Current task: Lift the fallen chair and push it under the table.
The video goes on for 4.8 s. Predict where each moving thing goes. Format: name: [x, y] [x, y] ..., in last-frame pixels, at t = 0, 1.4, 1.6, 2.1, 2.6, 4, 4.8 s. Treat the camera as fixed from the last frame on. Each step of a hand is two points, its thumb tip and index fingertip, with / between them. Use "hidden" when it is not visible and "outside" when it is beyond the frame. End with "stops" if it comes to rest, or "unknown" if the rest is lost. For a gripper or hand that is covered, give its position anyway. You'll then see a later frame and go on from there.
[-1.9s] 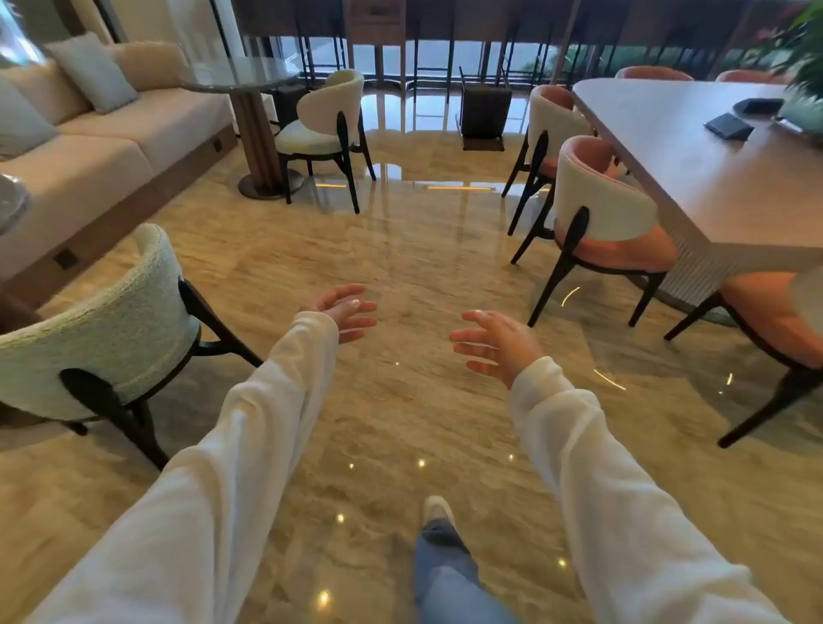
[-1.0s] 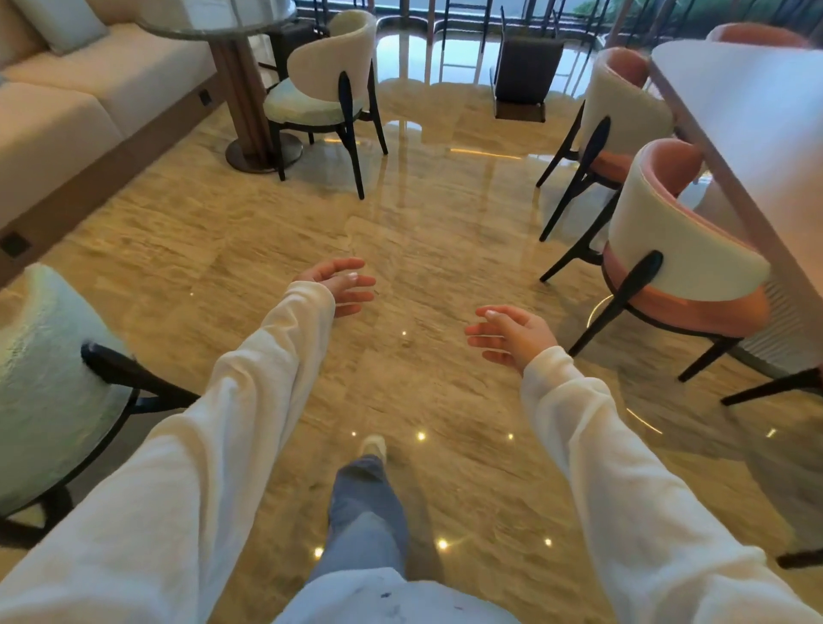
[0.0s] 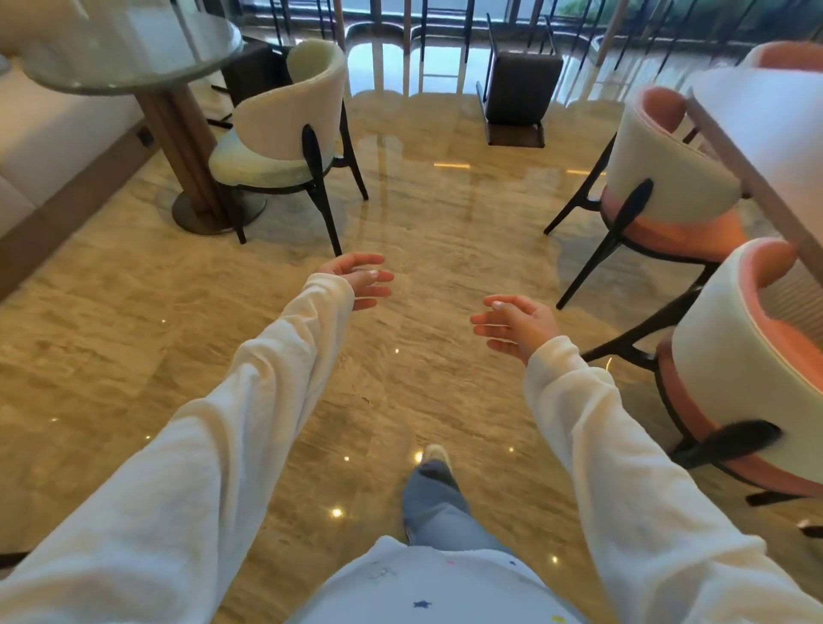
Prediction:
left hand: [375, 276]/[384, 265] [407, 38]/[410, 36] [414, 23]/[418, 26] outside outside outside outside
right hand: [493, 305]/[483, 304] [464, 53]/[461, 51] [469, 41]/[465, 39] outside outside outside outside

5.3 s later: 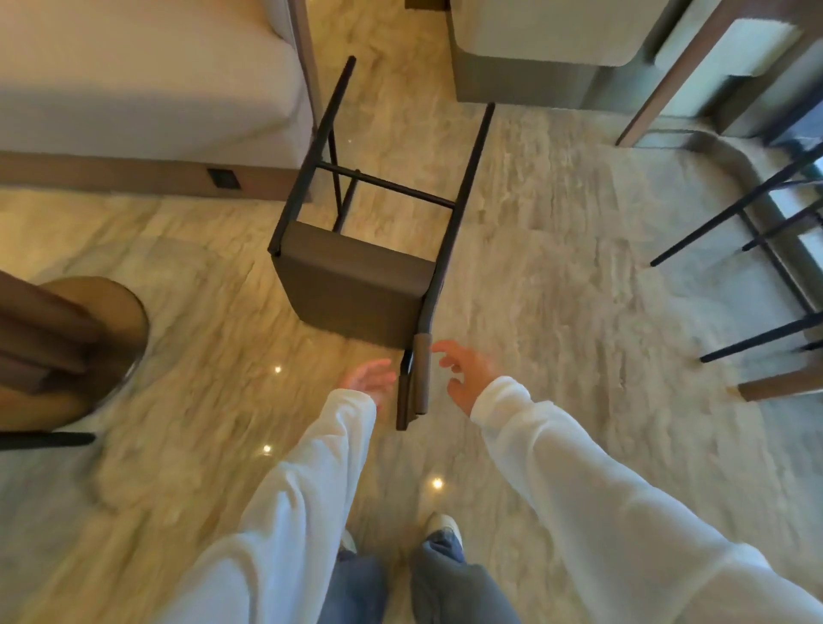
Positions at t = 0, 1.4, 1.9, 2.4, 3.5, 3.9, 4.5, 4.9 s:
dark brown bar chair: [356, 277] [358, 268] [361, 226] [402, 158] [458, 65] [543, 40] [671, 77] [667, 76]
right hand: [453, 378]/[428, 346] [420, 377]/[403, 368] [457, 280]/[437, 273] [584, 89]/[562, 86] outside outside outside outside

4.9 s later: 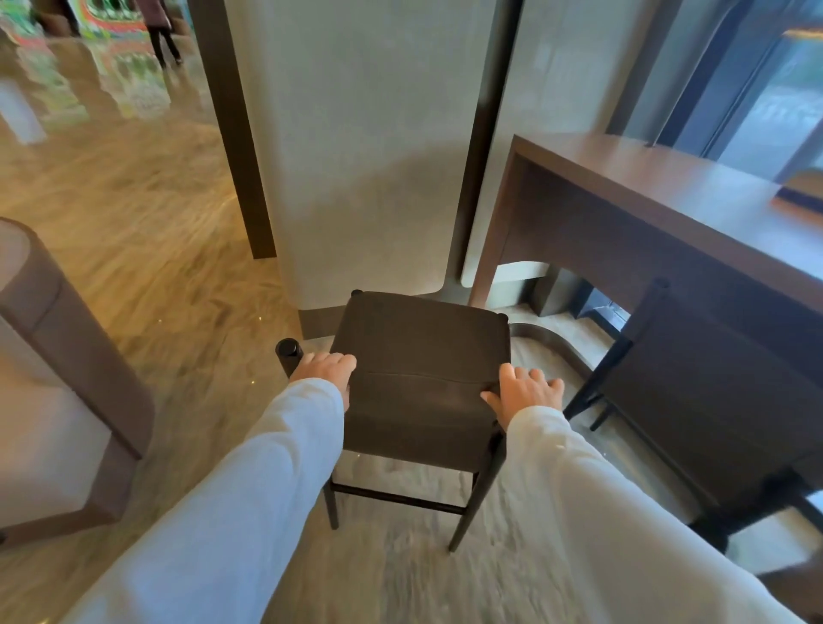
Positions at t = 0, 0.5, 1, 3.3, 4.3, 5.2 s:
dark brown bar chair: [414, 399] [416, 381] [421, 386] [533, 261] [523, 245] [530, 246]
left hand: [344, 381]/[350, 366] [351, 371]/[361, 333] [342, 348]/[324, 334] [521, 217]/[512, 214] [503, 207]/[504, 208] [515, 203]/[511, 222]
right hand: [484, 386]/[502, 376] [475, 381]/[494, 341] [496, 374]/[512, 363] [610, 246]/[616, 249] [560, 248]/[565, 249] [574, 240]/[574, 254]

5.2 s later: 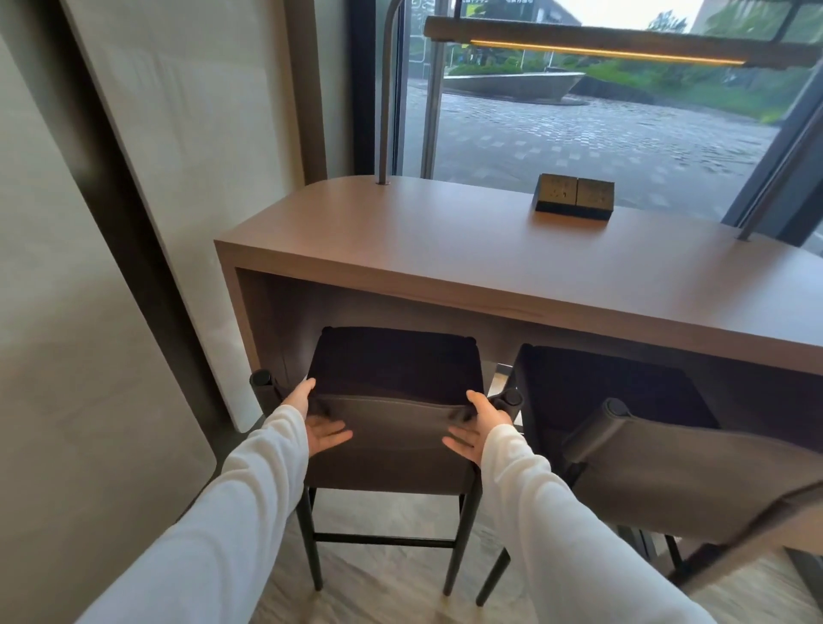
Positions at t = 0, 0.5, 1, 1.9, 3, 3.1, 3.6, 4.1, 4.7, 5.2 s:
left hand: [322, 378]/[329, 400] [422, 406]/[449, 418] outside unknown
right hand: [459, 393]/[463, 405] [571, 430]/[542, 424] outside unknown

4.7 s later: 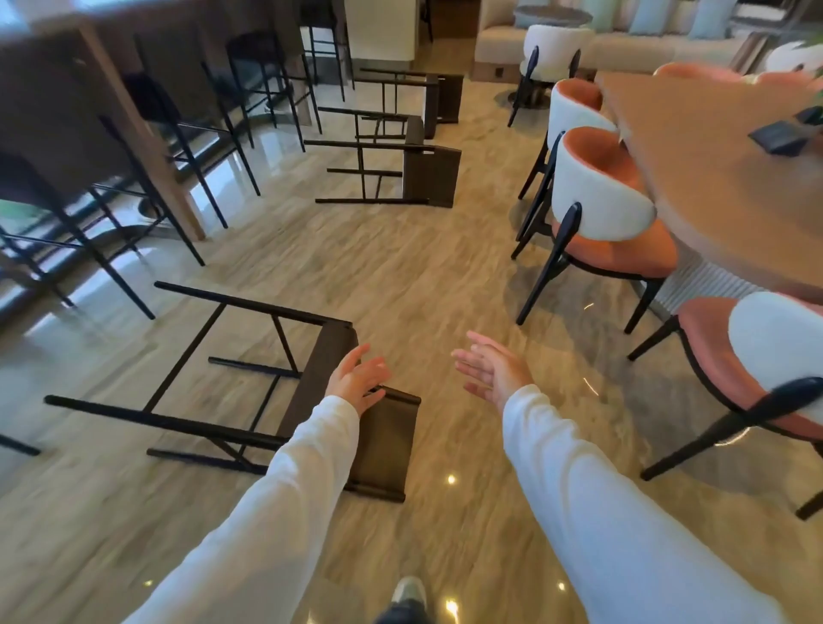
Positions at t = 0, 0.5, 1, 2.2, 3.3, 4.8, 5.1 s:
dark brown bar chair: [312, 392] [312, 392] [312, 392] [308, 409] [303, 411] [125, 317] [89, 297]
left hand: [380, 368]/[371, 343] [416, 320]/[396, 305] [404, 389]/[389, 383] [383, 478]/[369, 485] [385, 490]/[376, 495] [160, 362]/[143, 346] [126, 336]/[80, 304]
right hand: [471, 348]/[464, 335] [472, 293]/[462, 284] [448, 356]/[439, 350] [406, 446]/[405, 447] [406, 449]/[406, 449] [181, 257]/[188, 276] [104, 226]/[118, 248]

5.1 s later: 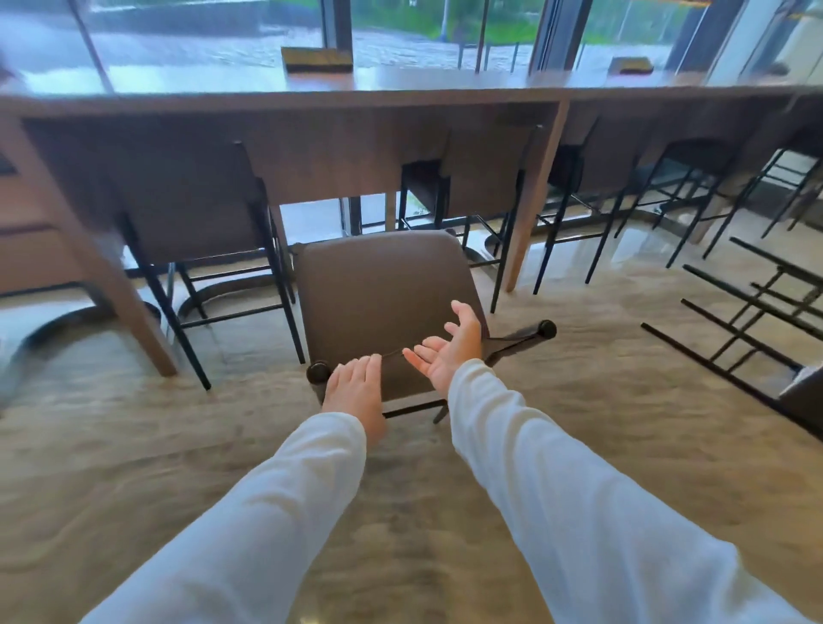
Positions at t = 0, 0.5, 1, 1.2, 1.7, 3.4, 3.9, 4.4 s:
dark brown bar chair: [392, 322] [378, 262] [366, 225] [365, 229] [373, 230] hidden [366, 150] [360, 158]
left hand: [375, 407]/[372, 348] [345, 297]/[349, 253] [337, 246]/[338, 213] [343, 246]/[341, 214] [351, 205]/[353, 235] unknown
right hand: [445, 302]/[440, 318] [407, 240]/[408, 254] [399, 204]/[403, 220] [399, 198]/[401, 213] [417, 195]/[420, 220] unknown

